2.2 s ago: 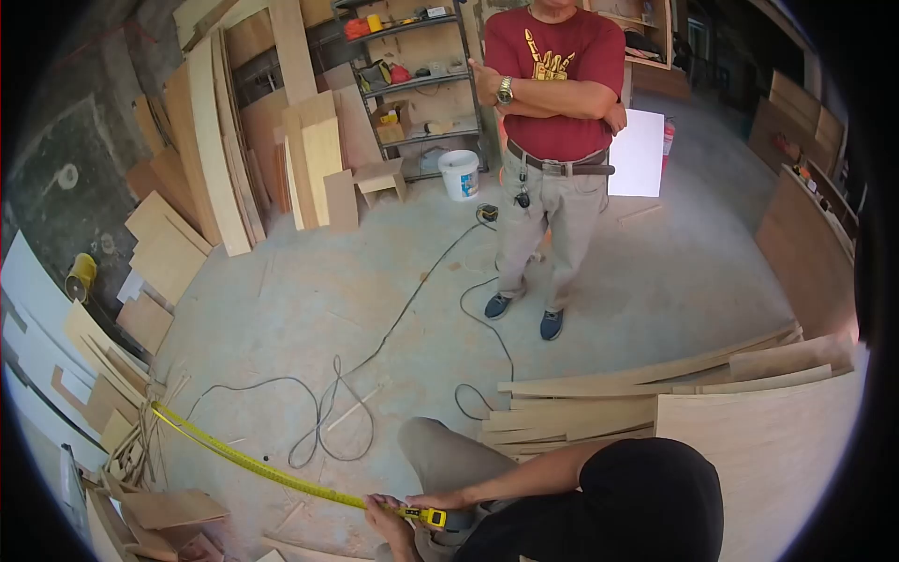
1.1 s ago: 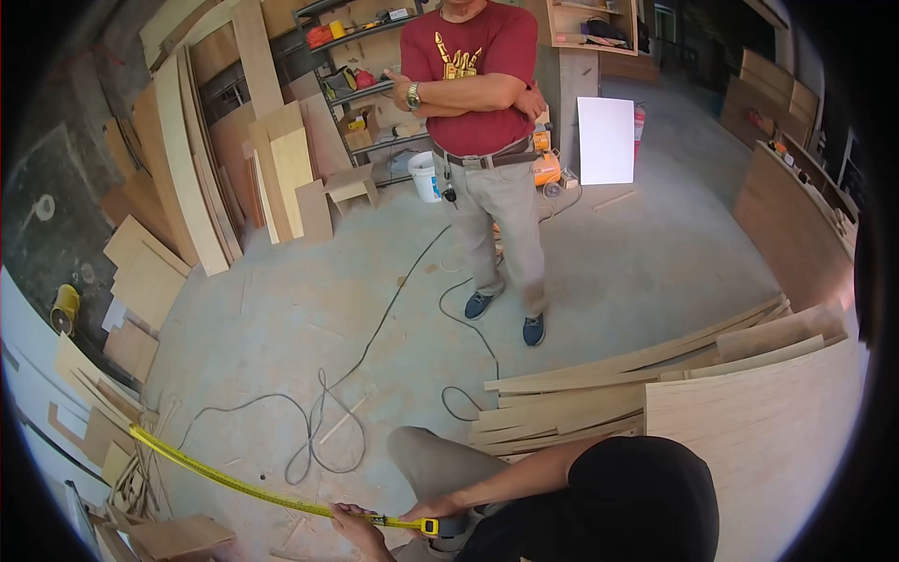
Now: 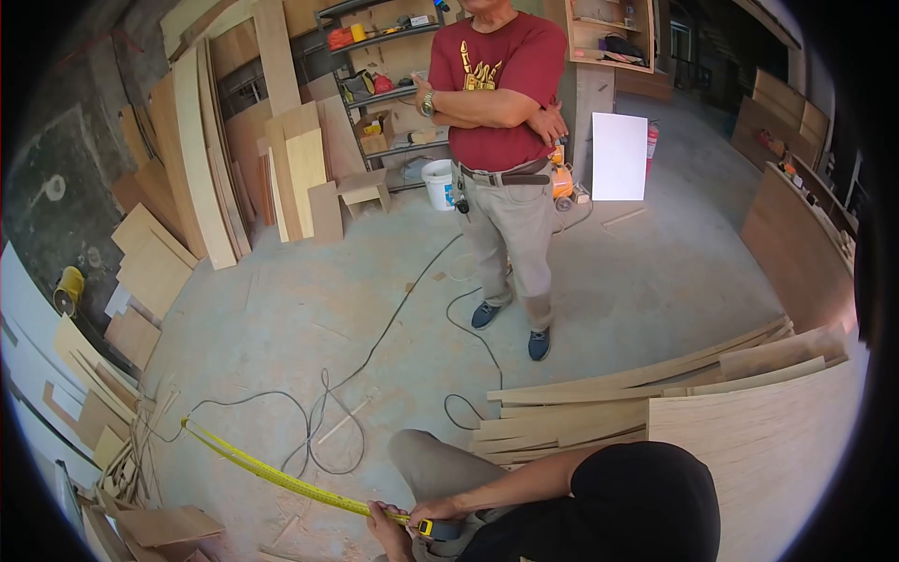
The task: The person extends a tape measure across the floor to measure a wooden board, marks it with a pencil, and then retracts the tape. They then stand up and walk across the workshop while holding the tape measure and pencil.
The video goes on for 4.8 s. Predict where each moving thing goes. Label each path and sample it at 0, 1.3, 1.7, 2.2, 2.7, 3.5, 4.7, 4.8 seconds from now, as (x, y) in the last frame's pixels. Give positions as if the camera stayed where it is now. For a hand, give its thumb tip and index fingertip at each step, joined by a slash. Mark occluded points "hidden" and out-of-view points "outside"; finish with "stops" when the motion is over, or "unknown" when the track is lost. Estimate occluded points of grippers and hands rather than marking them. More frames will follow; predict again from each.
yellow and black tape measure: (431, 528) (428, 525) (427, 527) (427, 527) (430, 521) (433, 515) (441, 513) (441, 516)
left hand: (368, 503)/(384, 506) (370, 505)/(377, 500) (368, 505)/(378, 506) (367, 505)/(379, 508) (375, 500)/(381, 513) (378, 506)/(386, 493) (413, 514)/(413, 503) (413, 517)/(412, 504)
right hand: (410, 526)/(417, 535) (405, 521)/(411, 529) (401, 518)/(409, 530) (400, 519)/(412, 530) (403, 516)/(412, 526) stops

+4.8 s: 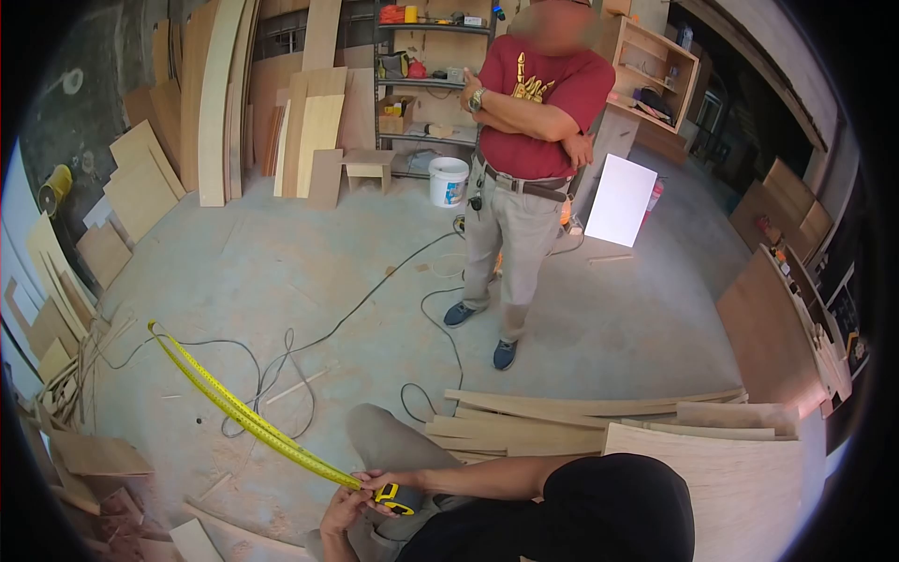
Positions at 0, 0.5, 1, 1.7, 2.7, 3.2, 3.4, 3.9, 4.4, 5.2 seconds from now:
yellow and black tape measure: (398, 497) (389, 504) (382, 501) (375, 505) (379, 509) (337, 501) (304, 491) (292, 475) (309, 480) (340, 484)
left hand: (368, 494)/(370, 480) (365, 489)/(368, 479) (354, 480)/(352, 467) (323, 481)/(343, 487) (341, 495)/(344, 494) (299, 478)/(297, 474) (275, 469)/(268, 463) (257, 447)/(263, 452) (270, 450)/(279, 456) (335, 401)/(307, 365)
right hand: (363, 485)/(370, 498) (361, 485)/(361, 497) (357, 481)/(363, 495) (343, 494)/(355, 505) (349, 498)/(360, 503) (306, 497)/(320, 493) (276, 483)/(287, 482) (265, 461)/(269, 469) (282, 465)/(287, 474) (315, 473)/(319, 480)

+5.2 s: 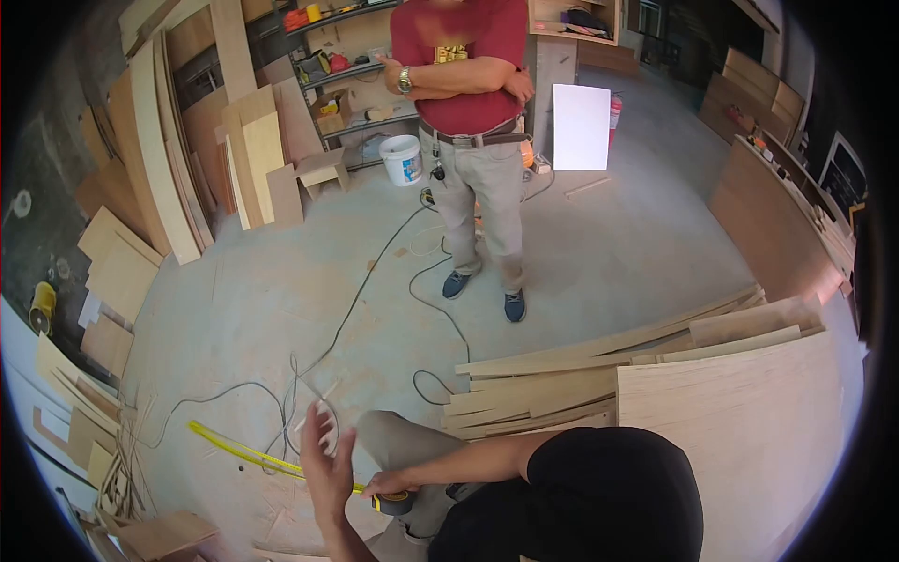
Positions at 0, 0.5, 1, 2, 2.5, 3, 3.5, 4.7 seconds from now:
yellow and black tape measure: (391, 502) (387, 500) (477, 464) (463, 475) (480, 459) (496, 443) (385, 505) (385, 507)
left hand: (352, 433)/(315, 407) (489, 381)/(469, 291) (445, 487)/(428, 470) (420, 495)/(415, 483) unknown
right hand: (363, 499)/(371, 504) (359, 493)/(365, 499) (449, 473)/(468, 477) (428, 483)/(449, 494) unknown

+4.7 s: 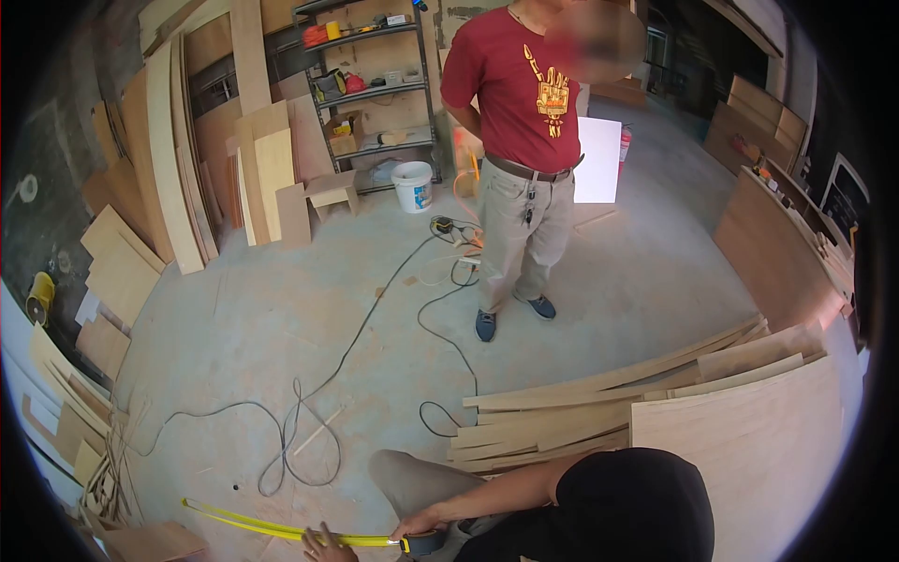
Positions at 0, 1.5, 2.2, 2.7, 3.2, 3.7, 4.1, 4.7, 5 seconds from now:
yellow and black tape measure: (417, 542) (414, 542) (410, 539) (398, 535) (407, 544) stops
left hand: (339, 544)/(320, 530) (317, 537)/(322, 530) (362, 527)/(372, 536) (339, 525)/(348, 533) (329, 517)/(339, 526) (331, 513)/(340, 524) (337, 514)/(344, 524) (336, 514)/(348, 518) (355, 522)/(374, 523)
right hand: (389, 540)/(396, 550) (392, 541)/(397, 547) (381, 535)/(389, 543) (375, 514)/(382, 533) (377, 524)/(383, 544) stops

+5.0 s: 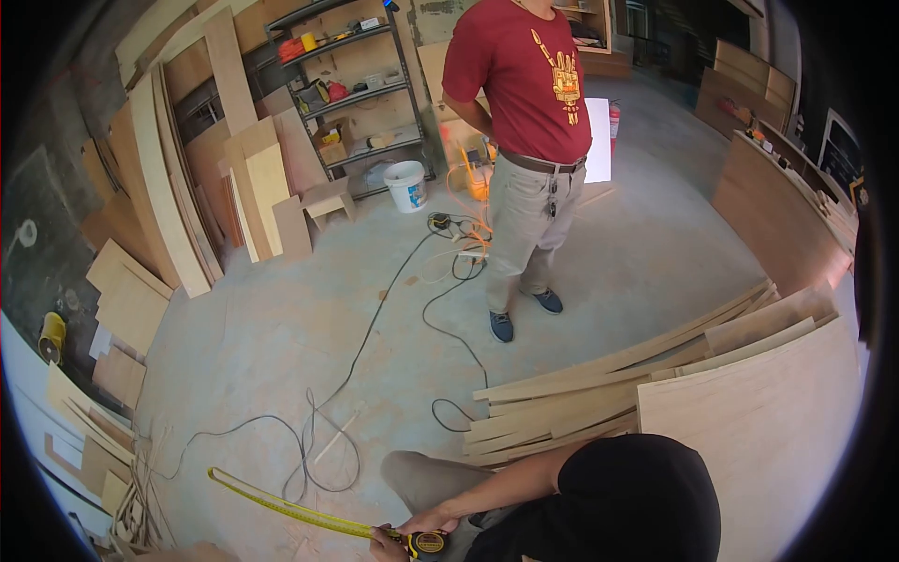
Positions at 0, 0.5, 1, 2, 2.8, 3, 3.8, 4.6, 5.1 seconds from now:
yellow and black tape measure: (426, 542) (434, 548) (427, 546) hidden (455, 511) (454, 512) (464, 522) (470, 497) (430, 531)
left hand: (374, 529)/(392, 529) (393, 532)/(414, 528) (386, 542)/(405, 540) unknown
right hand: (395, 532)/(398, 547) (399, 541)/(397, 550) outside unknown

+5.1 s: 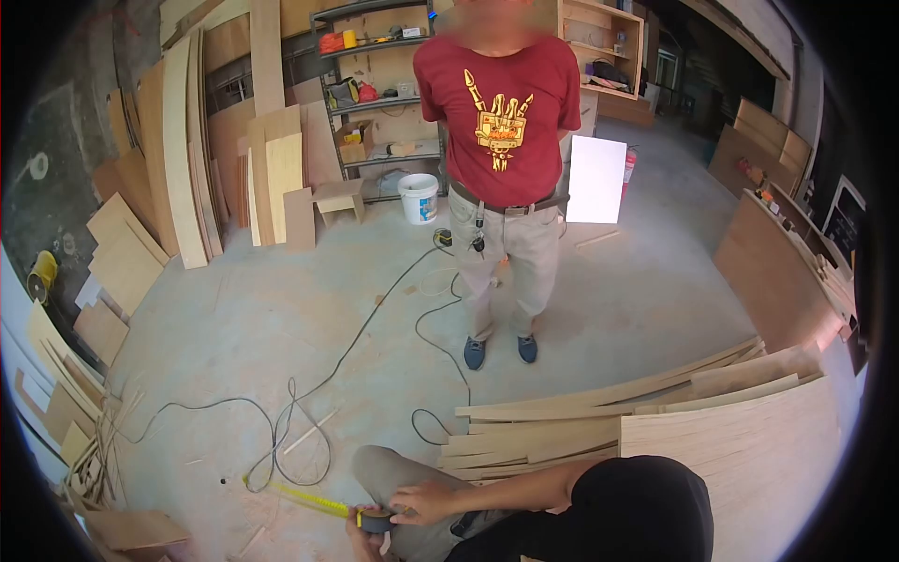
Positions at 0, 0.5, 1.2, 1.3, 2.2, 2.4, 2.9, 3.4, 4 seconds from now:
yellow and black tape measure: (372, 521) (255, 538) (356, 549) (360, 549) (377, 557) (375, 555) (384, 560) (373, 554) (360, 547)
left hand: (348, 506)/(362, 507) (325, 551)/(330, 553) (344, 537)/(355, 546) (347, 538)/(360, 547) (361, 545)/(367, 550) (357, 543)/(363, 548) (367, 548)/(371, 550) (374, 551)/(381, 554) (367, 547)/(372, 554)
right hand: (396, 521)/(400, 507) (368, 505)/(372, 500) (366, 488)/(368, 486) (373, 489)/(376, 487) (390, 495)/(391, 492) (385, 493)/(387, 491) (399, 498)/(398, 496) (420, 393)/(414, 363) (411, 360)/(403, 354)

